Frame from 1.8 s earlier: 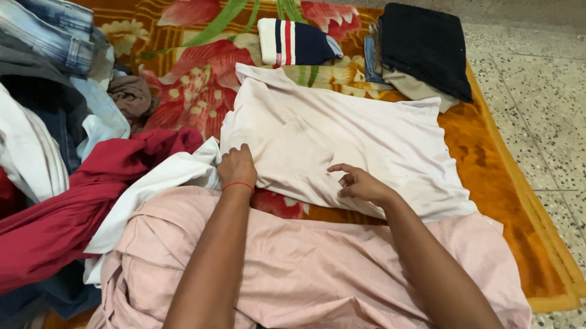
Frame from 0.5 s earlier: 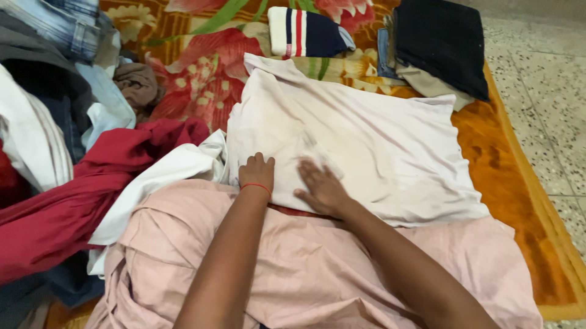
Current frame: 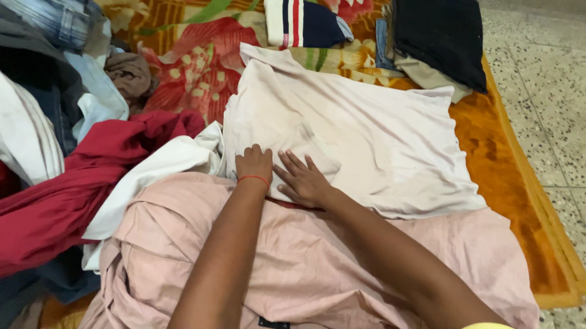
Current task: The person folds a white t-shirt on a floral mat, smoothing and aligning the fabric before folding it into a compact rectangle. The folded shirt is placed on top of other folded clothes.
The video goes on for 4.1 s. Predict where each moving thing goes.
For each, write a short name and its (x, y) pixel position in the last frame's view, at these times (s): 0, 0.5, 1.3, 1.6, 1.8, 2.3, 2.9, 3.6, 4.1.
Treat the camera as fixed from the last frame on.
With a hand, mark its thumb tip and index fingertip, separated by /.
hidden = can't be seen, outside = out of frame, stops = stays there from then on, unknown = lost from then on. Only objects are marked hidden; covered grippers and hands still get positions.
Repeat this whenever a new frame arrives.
white t-shirt: (348, 137) (348, 139) (354, 145) (354, 157) (350, 151) (351, 147) (356, 152) stops
left hand: (266, 163)/(267, 156) (268, 165)/(268, 154) (261, 77)/(247, 62) (269, 68)/(245, 58) (267, 55)/(256, 56) (296, 141)/(303, 132) (293, 148)/(302, 127) (240, 128)/(237, 124) (247, 105)/(244, 116)
right hand: (279, 187)/(275, 163) (280, 172)/(276, 147) (299, 144)/(300, 121) (302, 148)/(301, 126) (302, 147)/(301, 125) (297, 140)/(297, 129) (346, 150)/(358, 131) (329, 153)/(339, 126) (335, 138)/(341, 128)

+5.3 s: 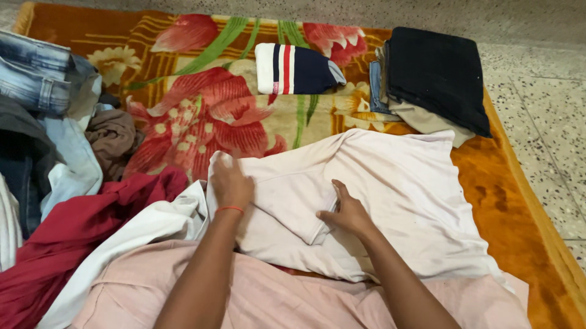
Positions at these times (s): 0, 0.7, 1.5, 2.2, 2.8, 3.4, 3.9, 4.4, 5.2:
white t-shirt: (346, 203) (331, 196) (334, 196) (332, 199) (338, 198) (340, 194) (337, 187) (330, 178) (336, 182)
left hand: (252, 176)/(234, 148) (295, 214)/(272, 165) (294, 214)/(273, 166) (294, 215)/(275, 166) (297, 206)/(282, 171) (300, 213)/(294, 188) (296, 210)/(296, 185) (361, 217)/(362, 189) (422, 221)/(419, 199)
right hand: (319, 215)/(334, 179) (306, 200)/(317, 178) (284, 195)/(280, 170) (291, 201)/(301, 173) (299, 219)/(301, 190) (309, 235)/(306, 206) (362, 229)/(353, 211) (456, 206)/(463, 204) (453, 192)/(462, 187)

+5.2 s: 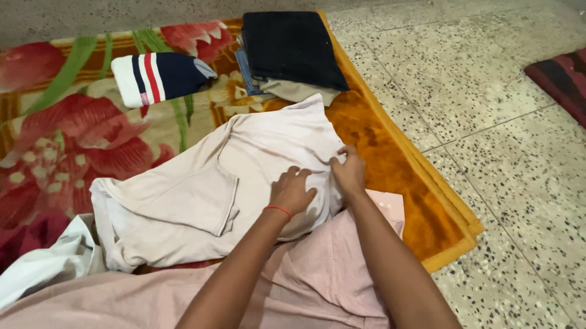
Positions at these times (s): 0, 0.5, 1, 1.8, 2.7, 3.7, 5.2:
white t-shirt: (229, 183) (217, 192) (218, 191) (213, 190) (215, 195) (198, 196) (200, 213)
left hand: (313, 193)/(307, 174) (332, 196)/(306, 153) (316, 197)/(307, 159) (329, 206)/(335, 170) (292, 213)/(287, 178) (248, 228)/(243, 216) (233, 237)/(228, 246)
right hand: (333, 159)/(340, 152) (323, 145)/(315, 142) (299, 157)/(314, 149) (302, 173)/(308, 151) (293, 128)/(294, 121) (270, 242)/(260, 229) (205, 153)/(205, 138)

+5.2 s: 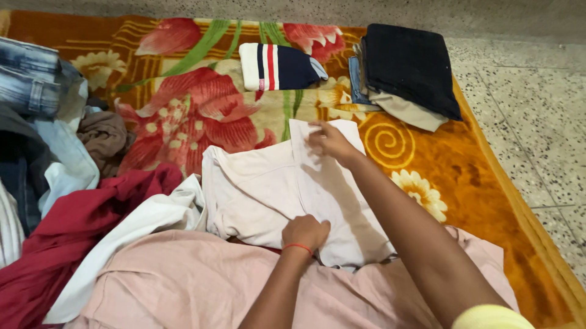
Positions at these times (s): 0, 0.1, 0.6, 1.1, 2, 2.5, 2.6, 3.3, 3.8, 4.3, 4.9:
left hand: (324, 223)/(314, 231) (324, 221)/(310, 229) (314, 225)/(298, 213) (333, 247)/(317, 220) (325, 255)/(311, 228) (328, 256)/(319, 205) (328, 260)/(319, 204) (324, 263)/(316, 206) (321, 258)/(313, 217) (327, 249)/(315, 214) (313, 221)/(319, 166)
right hand: (311, 141)/(310, 128) (324, 163)/(320, 150) (392, 249)/(384, 231) (399, 242)/(393, 226) (385, 232)/(381, 221) (374, 261)/(358, 208) (380, 260)/(368, 209) (380, 204)/(376, 200) (363, 207)/(363, 206) (408, 175)/(421, 171) (333, 200)/(340, 173)

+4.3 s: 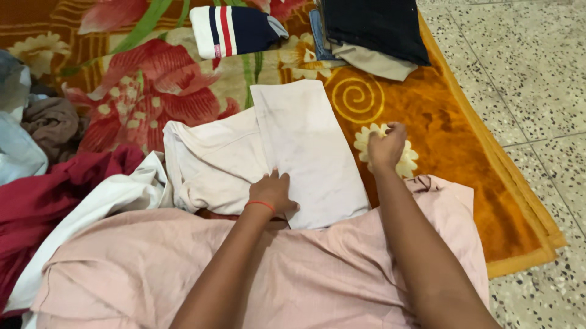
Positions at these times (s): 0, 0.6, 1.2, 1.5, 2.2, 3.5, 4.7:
white t-shirt: (266, 157) (257, 157) (259, 160) (261, 164) (265, 163) (258, 174) (255, 171)
left hand: (297, 210)/(284, 178) (283, 185)/(285, 131) (285, 186)/(285, 126) (286, 188)/(285, 126) (288, 189)/(288, 127) (265, 102)/(259, 105) (290, 130)/(277, 106)
right hand: (373, 129)/(386, 124) (301, 163)/(308, 136) (292, 142)/(295, 118) (315, 124)/(331, 106) (292, 115)/(300, 93) (298, 138)/(298, 117) (299, 130)/(311, 109)

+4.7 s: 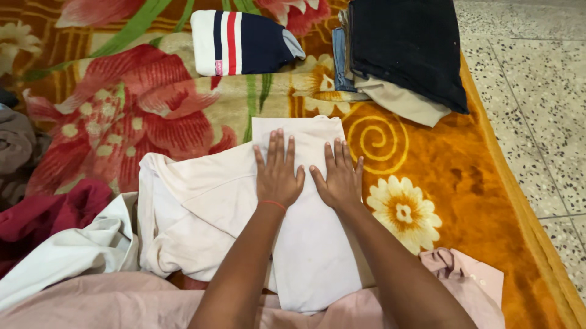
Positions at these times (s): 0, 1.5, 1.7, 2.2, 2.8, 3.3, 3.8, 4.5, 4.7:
white t-shirt: (255, 212) (259, 211) (263, 213) (262, 207) (262, 207) (272, 205) (271, 215) (275, 210) (279, 210)
left hand: (302, 166)/(290, 136) (311, 193)/(294, 161) (309, 221)/(291, 183) (308, 213)/(291, 178) (309, 218)/(291, 181) (318, 275)/(302, 211) (315, 277)/(299, 213) (301, 249)/(293, 214) (239, 216)/(226, 194)
right hand: (312, 168)/(329, 143) (309, 182)/(310, 154) (309, 180)/(311, 153) (305, 212)/(301, 184) (335, 214)/(355, 178) (330, 264)/(337, 265) (328, 293)/(327, 300) (324, 267)/(311, 219) (325, 266)/(313, 219)

